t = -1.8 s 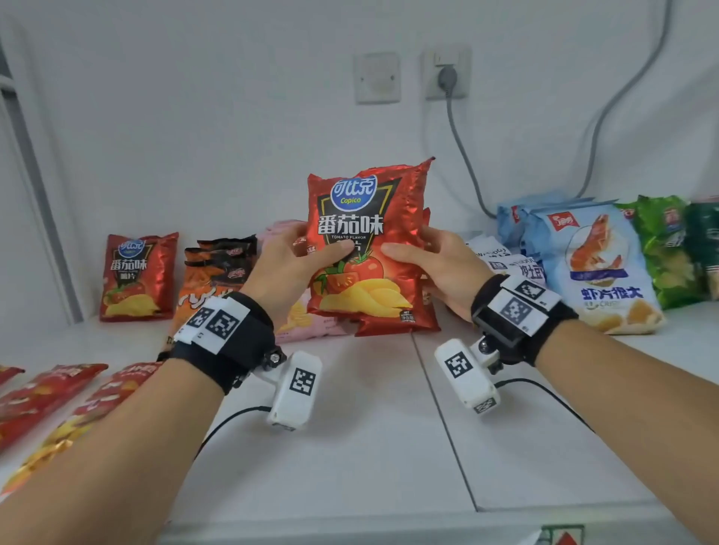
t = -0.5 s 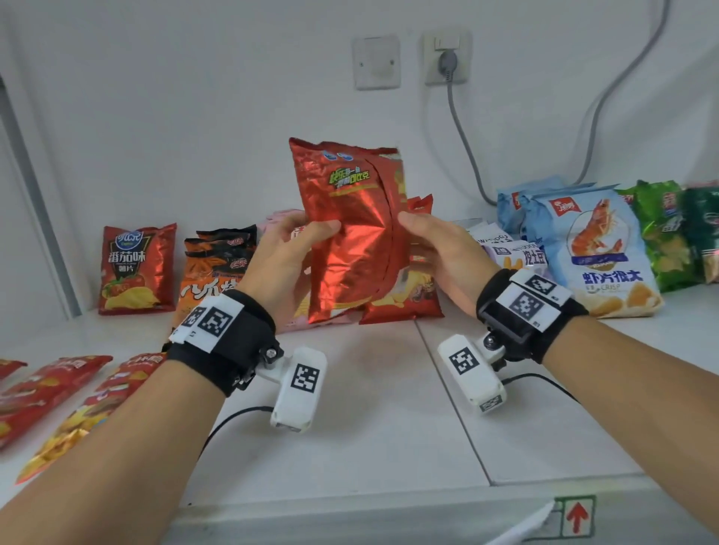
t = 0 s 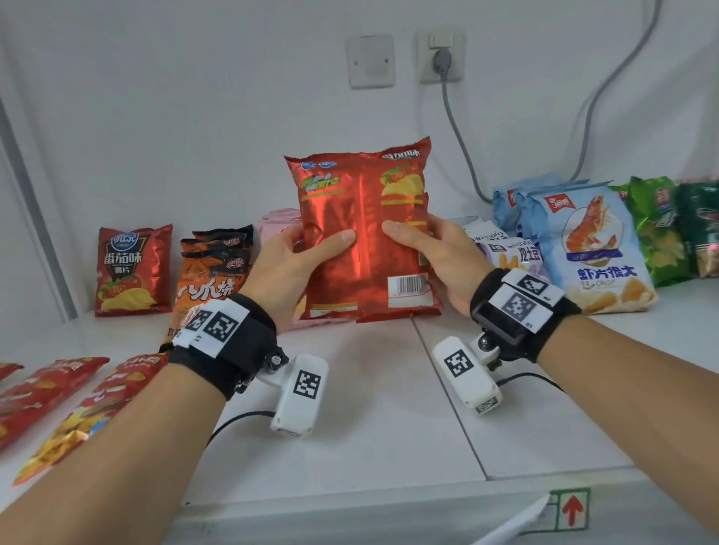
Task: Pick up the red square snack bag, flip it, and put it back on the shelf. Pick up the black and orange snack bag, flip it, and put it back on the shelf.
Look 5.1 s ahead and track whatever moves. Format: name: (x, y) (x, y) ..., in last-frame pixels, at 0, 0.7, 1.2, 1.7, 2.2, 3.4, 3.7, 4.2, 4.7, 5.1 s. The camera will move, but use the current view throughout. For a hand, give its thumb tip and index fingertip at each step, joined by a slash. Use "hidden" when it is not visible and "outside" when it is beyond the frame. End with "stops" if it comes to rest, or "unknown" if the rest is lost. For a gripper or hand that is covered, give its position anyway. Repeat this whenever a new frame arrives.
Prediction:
red Copico tomato chip bag: (363, 230) (368, 223) (370, 212) (339, 214) (367, 228) (371, 216) (382, 223) (251, 187) (25, 181) (79, 230)
black and orange snack bag: (209, 285) (209, 285) (209, 285) (209, 285) (209, 285) (209, 285) (209, 285) (209, 285) (209, 285) (72, 284)
left hand: (351, 236)/(344, 227) (349, 232)/(333, 221) (344, 231)/(319, 224) (329, 212)/(334, 210) (358, 230)/(355, 226) (343, 256)/(336, 215) (339, 268)/(326, 196) (239, 249)/(212, 176) (31, 191)/(2, 167) (76, 238)/(62, 228)
right hand: (381, 227)/(381, 219) (382, 225)/(387, 217) (385, 214)/(366, 230) (403, 206)/(382, 214) (379, 235)/(374, 230) (381, 266)/(380, 229) (393, 250)/(411, 212) (284, 249)/(288, 203) (193, 271)/(227, 270) (187, 302)/(226, 295)

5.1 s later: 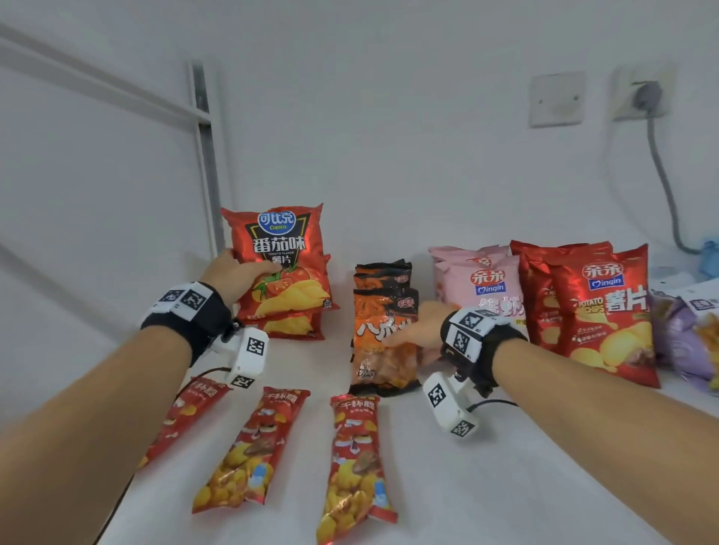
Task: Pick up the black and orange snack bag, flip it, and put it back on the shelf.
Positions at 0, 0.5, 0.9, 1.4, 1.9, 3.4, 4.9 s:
red Copico tomato chip bag: (281, 262) (298, 295) (294, 301) (329, 309) stops
black and orange snack bag: (385, 340) (370, 322) (378, 324) (460, 289) outside (702, 319) (596, 428)
left hand: (282, 270)/(265, 258) (296, 301)/(276, 286) (286, 308)/(273, 302) (349, 217)/(333, 224) (572, 281)/(559, 266) (579, 293)/(576, 264) (403, 299)/(383, 303)
right hand: (378, 342)/(404, 336) (373, 333)/(381, 320) (375, 334)/(382, 321) (417, 286)/(431, 259) (597, 297)/(573, 268) (583, 345)/(586, 277) (556, 418)/(525, 362)

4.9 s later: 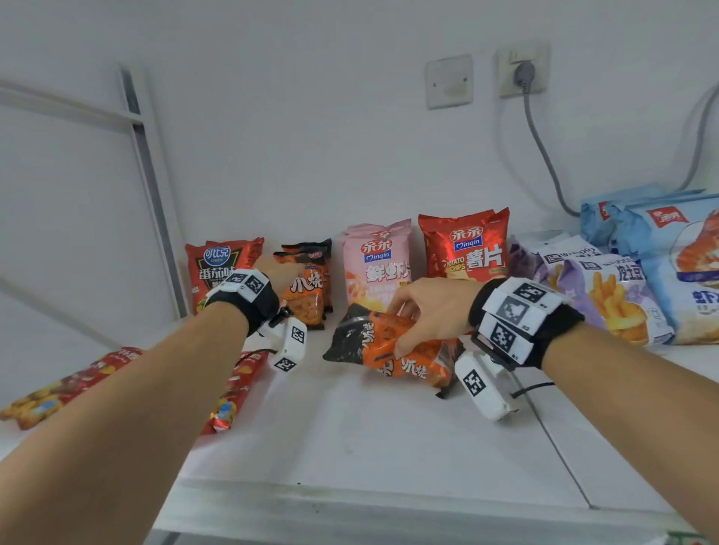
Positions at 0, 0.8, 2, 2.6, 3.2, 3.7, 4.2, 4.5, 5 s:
black and orange snack bag: (393, 351) (397, 389) (396, 400) stops
black and orange snack bag: (301, 292) (301, 264) (406, 216) (401, 222) (403, 238) (412, 240) (414, 227) stops
left hand: (301, 270)/(288, 274) (312, 271)/(297, 270) (402, 234)/(400, 215) (408, 222)/(391, 219) (404, 226)/(396, 215) (407, 232)/(398, 218) (402, 228)/(385, 216) (409, 230)/(387, 224) (386, 216)/(401, 226)
right hand: (389, 351)/(385, 313) (393, 380)/(380, 358) (430, 227)/(417, 226) (427, 231)/(419, 225) (415, 245)/(428, 228) (419, 244)/(423, 231) (421, 237)/(430, 220) (421, 237)/(422, 223) (422, 235)/(424, 230)

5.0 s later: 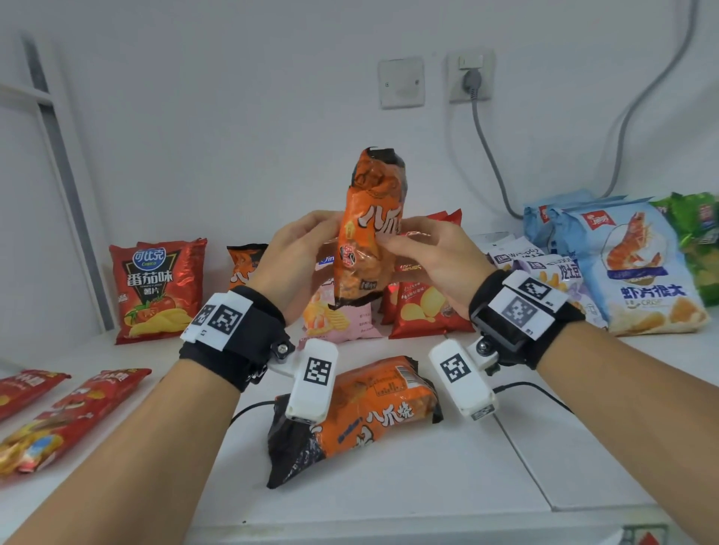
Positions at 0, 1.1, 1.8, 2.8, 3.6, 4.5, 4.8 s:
black and orange snack bag: (370, 227) (378, 261) (375, 226) (349, 197) (275, 201) (237, 250) (249, 279)
black and orange snack bag: (245, 263) (245, 263) (245, 263) (245, 263) (249, 281) (103, 211) (73, 218)
left hand: (341, 214)/(357, 224) (354, 237)/(359, 258) (354, 234)/(351, 233) (244, 209)/(249, 200) (254, 283)/(238, 282) (131, 220)/(120, 207) (103, 225)/(102, 208)
right hand: (379, 234)/(380, 230) (388, 225)/(372, 248) (384, 244)/(384, 232) (355, 225)/(355, 196) (276, 215)/(285, 200) (234, 260)/(248, 257) (248, 281)/(258, 276)

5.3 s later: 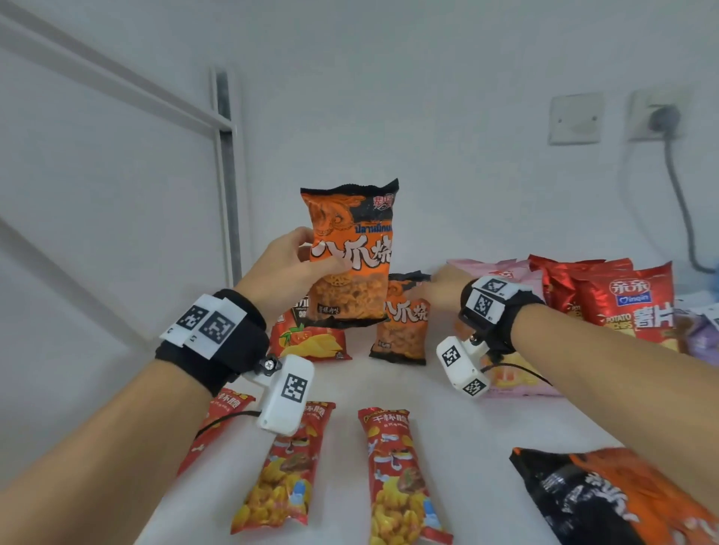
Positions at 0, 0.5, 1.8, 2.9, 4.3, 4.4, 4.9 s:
black and orange snack bag: (402, 318) (558, 331) stops
black and orange snack bag: (349, 254) outside outside outside outside outside outside
left hand: (349, 256)/(341, 238) (511, 279)/(476, 257) (600, 280)/(545, 272) (590, 289)/(564, 282) (563, 273)/(582, 291) (595, 268)/(591, 283) (584, 301)/(577, 301)
right hand: (404, 290)/(415, 295) (556, 285)/(540, 269) (627, 287)/(594, 283) (616, 296)/(607, 282) (617, 296)/(594, 290) (613, 300)/(596, 289) (657, 312)/(606, 310)

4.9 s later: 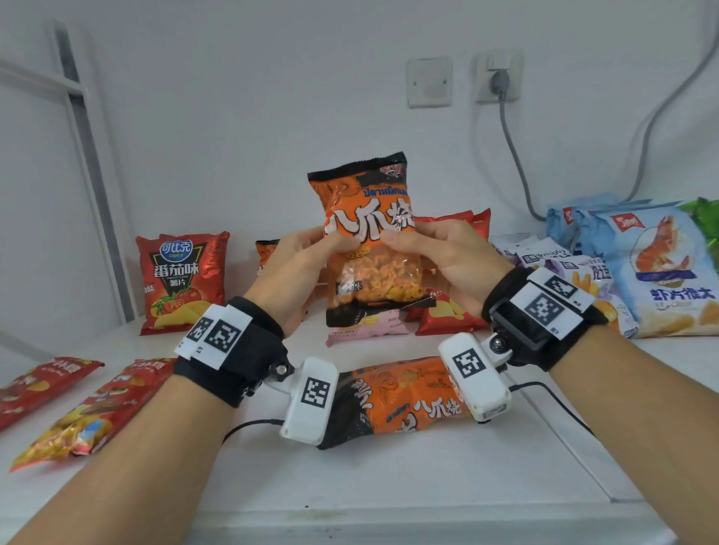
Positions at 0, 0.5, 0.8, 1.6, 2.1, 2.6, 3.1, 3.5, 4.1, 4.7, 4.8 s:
black and orange snack bag: (371, 239) (382, 260) (380, 264) (370, 237) (300, 213) (277, 262) (274, 282) stops
black and orange snack bag: hidden hidden hidden hidden hidden hidden (286, 242) (284, 238) (246, 199) (228, 195) (229, 197)
left hand: (358, 238)/(362, 240) (355, 233)/(366, 265) (362, 242)/(368, 262) (360, 261)/(349, 222) (273, 220)/(275, 197) (237, 219)/(253, 219) (274, 244)/(272, 234) (270, 243)/(269, 242) (231, 169)/(237, 165) (207, 155)/(211, 155) (206, 157)/(209, 157)
right hand: (389, 238)/(378, 244) (395, 227)/(380, 262) (387, 241)/(382, 259) (385, 261)/(393, 226) (295, 207)/(299, 186) (275, 243)/(282, 232) (276, 268)/(279, 258) (275, 268)/(281, 258) (274, 264)/(280, 255) (273, 261)/(284, 259) (278, 250)/(292, 255)

